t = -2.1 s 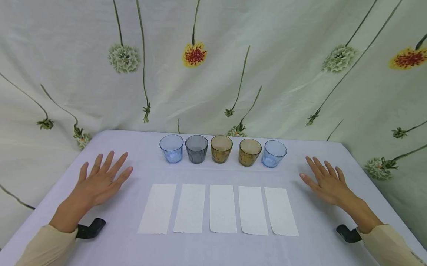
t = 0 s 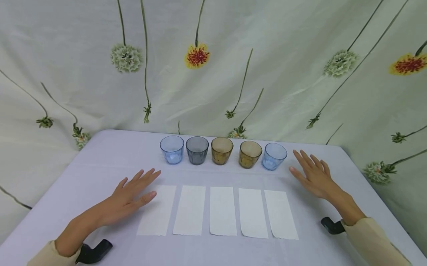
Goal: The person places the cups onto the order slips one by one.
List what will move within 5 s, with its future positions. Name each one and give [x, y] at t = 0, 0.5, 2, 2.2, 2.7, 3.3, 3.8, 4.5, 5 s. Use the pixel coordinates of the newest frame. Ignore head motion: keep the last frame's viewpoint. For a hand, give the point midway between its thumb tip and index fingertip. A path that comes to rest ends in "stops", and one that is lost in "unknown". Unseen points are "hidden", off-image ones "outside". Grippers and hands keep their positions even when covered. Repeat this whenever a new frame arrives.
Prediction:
blue glass cup: [274, 157] [274, 157] [274, 157] [274, 157] [273, 157] [276, 159] [281, 164] [282, 172] [286, 178]
left hand: [150, 183] [150, 197] [147, 205] stops
right hand: [283, 160] [278, 156] [262, 149] [261, 150] [259, 152] [262, 154] [265, 159] [265, 167] [268, 173]

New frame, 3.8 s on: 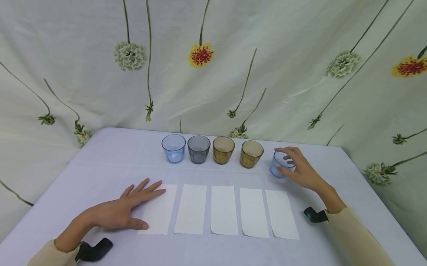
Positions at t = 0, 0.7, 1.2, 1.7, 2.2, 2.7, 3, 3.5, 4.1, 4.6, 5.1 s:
blue glass cup: [282, 164] [284, 172] [287, 177] [289, 181] [287, 184] [286, 189] [286, 192] [287, 197] [288, 200] stops
right hand: [267, 159] [267, 167] [269, 172] [270, 177] [269, 180] [268, 184] [268, 188] [269, 193] [269, 198] stops

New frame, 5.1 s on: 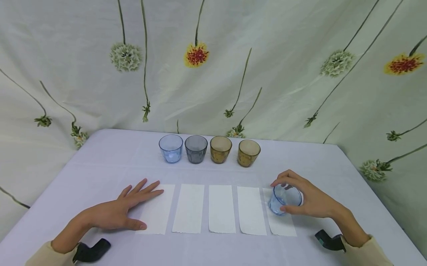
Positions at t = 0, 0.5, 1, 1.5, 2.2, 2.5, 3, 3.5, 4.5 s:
right hand: [266, 197] [267, 190] [265, 175] [255, 159] [240, 149] [237, 147] [234, 148] stops

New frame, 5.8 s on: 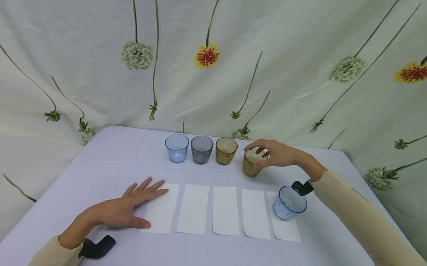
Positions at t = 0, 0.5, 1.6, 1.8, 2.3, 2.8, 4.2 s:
amber glass cup: [254, 162] [258, 169] [259, 184] [259, 190] [262, 195] [260, 197] [259, 199]
right hand: [241, 158] [242, 166] [245, 183] [245, 188] [247, 194] stops

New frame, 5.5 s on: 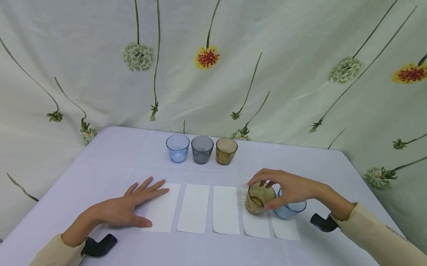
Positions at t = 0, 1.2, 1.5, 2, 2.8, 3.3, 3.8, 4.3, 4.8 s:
right hand: [247, 194] [241, 165] [237, 154] [230, 142] [221, 144] [220, 143] [218, 143] [216, 144] [215, 145]

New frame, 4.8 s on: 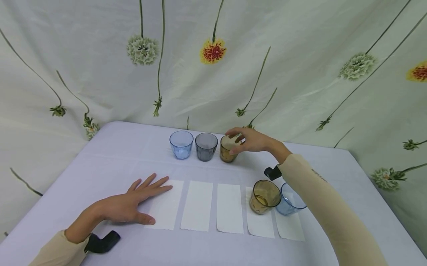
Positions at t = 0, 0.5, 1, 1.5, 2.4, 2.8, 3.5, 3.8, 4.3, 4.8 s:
amber glass cup: [230, 149] [232, 149] [235, 150] [239, 153] [236, 163] [234, 171] [235, 187] [234, 192] [234, 197] [233, 197]
right hand: [220, 143] [221, 143] [224, 144] [227, 147] [222, 159] [221, 168] [221, 187] [220, 192] [221, 196] [220, 197]

